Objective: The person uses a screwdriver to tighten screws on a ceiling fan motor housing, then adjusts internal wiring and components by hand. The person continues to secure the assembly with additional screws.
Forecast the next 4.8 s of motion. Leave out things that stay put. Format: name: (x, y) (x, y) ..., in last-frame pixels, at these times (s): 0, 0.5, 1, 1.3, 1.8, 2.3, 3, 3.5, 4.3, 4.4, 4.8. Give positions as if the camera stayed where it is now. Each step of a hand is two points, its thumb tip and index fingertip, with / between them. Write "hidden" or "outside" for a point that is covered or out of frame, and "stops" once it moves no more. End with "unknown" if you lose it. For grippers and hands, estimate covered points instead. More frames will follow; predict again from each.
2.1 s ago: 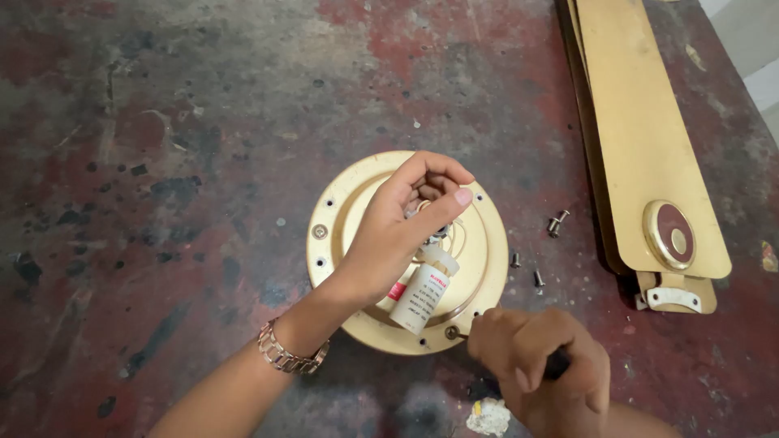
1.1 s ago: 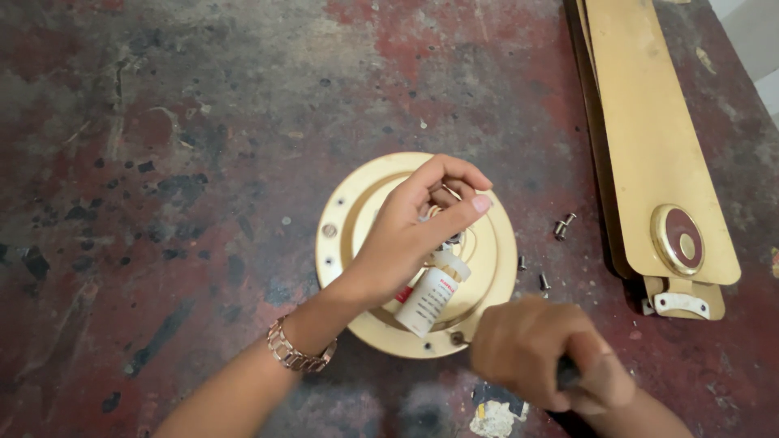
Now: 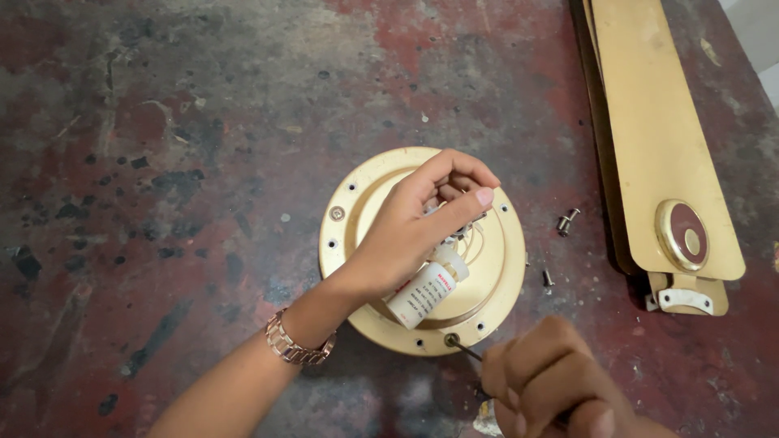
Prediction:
black-handled screwdriver: (511, 380) (517, 367) (559, 311) (512, 345) (503, 365) (517, 372) (521, 325) (537, 317) (518, 332) (541, 327) (566, 357)
white cylindrical capacitor on bracket: (424, 293) (424, 294) (429, 296) (422, 292) (423, 292) (425, 291) (434, 295) (442, 296) (430, 289) (428, 290) (418, 292)
right hand: (610, 406)/(531, 420) (609, 381)/(514, 357) (666, 284)/(575, 329) (593, 312)/(534, 384) (573, 364)/(480, 378) (507, 362)/(512, 346) (591, 346)/(516, 340) (608, 314)/(542, 342) (541, 358)/(493, 328) (570, 341)/(514, 311) (630, 416)/(579, 376)

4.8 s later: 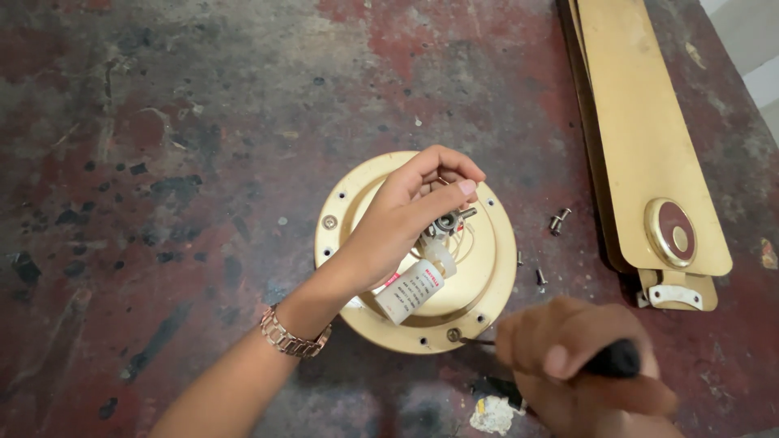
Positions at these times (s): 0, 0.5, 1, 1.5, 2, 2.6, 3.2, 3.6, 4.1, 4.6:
black-handled screwdriver: (555, 350) (535, 360) (523, 362) (505, 391) (512, 356) (512, 336) (506, 333) (509, 331) (515, 284) (529, 340)
left hand: (468, 189)/(479, 181) (466, 189)/(477, 182) (467, 191)/(479, 184) (464, 190)/(478, 185) (414, 151)/(433, 141) (384, 132)/(415, 125) (373, 125)/(416, 119) (378, 127)/(416, 120) (387, 133)/(420, 121) (391, 133)/(422, 123)
right hand: (616, 406)/(568, 369) (620, 406)/(531, 397) (536, 362)/(505, 390) outside/(493, 426) (550, 354)/(515, 378) (529, 341)/(509, 356) (512, 338)/(500, 353) (541, 351)/(491, 331) (563, 279)/(565, 224) (558, 366)/(565, 329)

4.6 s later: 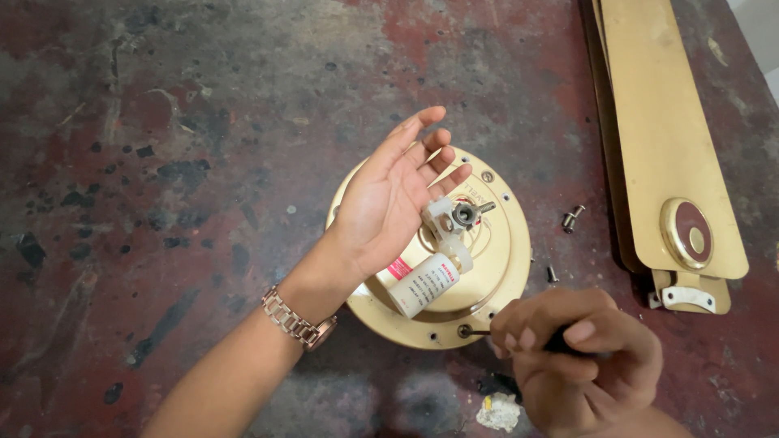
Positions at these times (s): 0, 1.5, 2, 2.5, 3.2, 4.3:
black-handled screwdriver: (548, 339) (540, 340) (544, 325) (536, 317) (561, 301) (685, 286)
white cylindrical capacitor on bracket: (425, 283) (432, 285) (442, 286) (445, 286) (429, 280) (382, 268)
steel shaft bolt with nut: (484, 208) (481, 205) (480, 202) (477, 199) (473, 198) (474, 235)
left hand: (410, 124)/(440, 114) (423, 146)/(445, 125) (430, 150)/(453, 133) (444, 160)/(464, 143) (442, 155)/(462, 145) (451, 249)/(449, 191)
right hand: (578, 368)/(586, 330) (580, 351)/(523, 348) (580, 339)/(541, 348) (565, 312)/(543, 350) (617, 322)/(555, 322) (728, 279)/(674, 281)

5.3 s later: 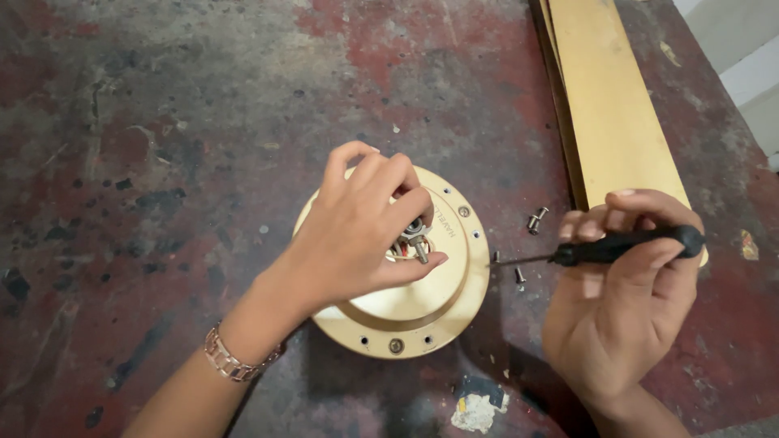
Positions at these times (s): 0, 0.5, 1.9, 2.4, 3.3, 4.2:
black-handled screwdriver: (596, 253) (592, 262) (481, 236) (463, 240) (465, 241) (474, 243)
white cylindrical capacitor on bracket: (353, 199) (355, 156) (468, 282) (463, 289) (467, 273) (475, 251)
steel shaft bolt with nut: (421, 252) (402, 250) hidden (405, 206) (400, 209) (394, 230)
left hand: (442, 261)/(418, 217) (401, 242)/(425, 222) (393, 233)/(420, 234) (425, 262)/(425, 209) (396, 216)/(403, 203) (391, 246)/(385, 221)
right hand: (663, 252)/(620, 222) (624, 270)/(604, 235) (443, 253)/(451, 212) (433, 254)/(441, 210) (411, 270)/(433, 218) (439, 240)/(438, 210)

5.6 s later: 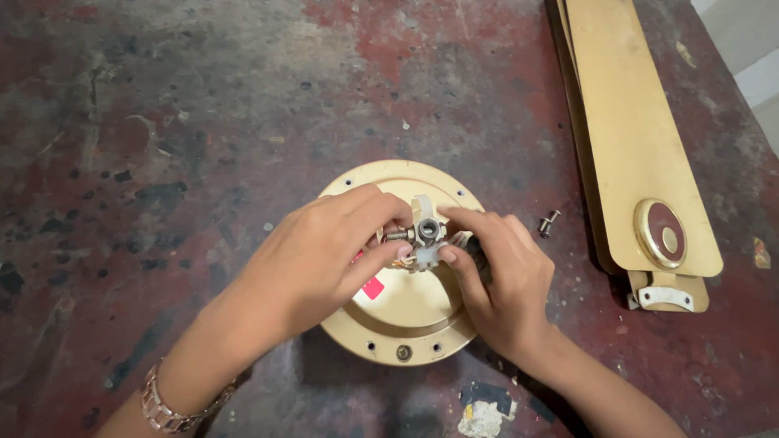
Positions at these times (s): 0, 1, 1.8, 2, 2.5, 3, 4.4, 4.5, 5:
left hand: (406, 252)/(399, 223) (411, 227)/(395, 229) (408, 247)/(403, 217) (408, 249)/(398, 224) (407, 244)/(393, 219) (406, 225)/(394, 222) (403, 250)/(400, 219) stops

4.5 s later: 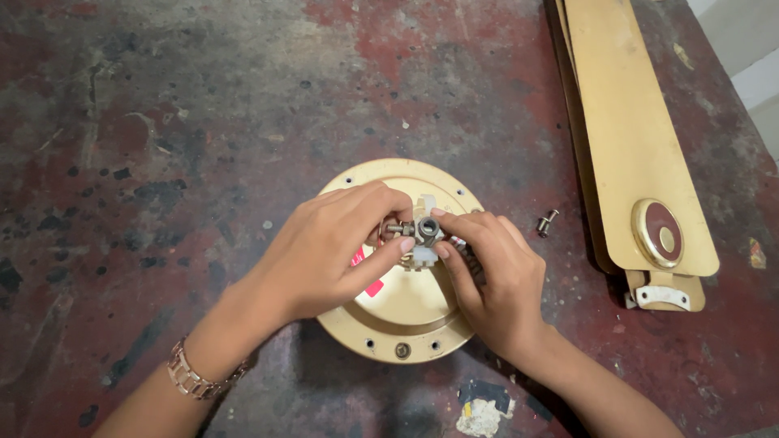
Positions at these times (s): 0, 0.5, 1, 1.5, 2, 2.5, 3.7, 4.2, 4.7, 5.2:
left hand: (405, 244)/(402, 217) (403, 246)/(399, 220) (402, 240)/(394, 213) (406, 232)/(396, 219) (409, 224)/(393, 224) (402, 225)/(393, 219) (397, 223)/(392, 215) (391, 222)/(389, 219) (383, 234)/(389, 210) (388, 226)/(390, 213)

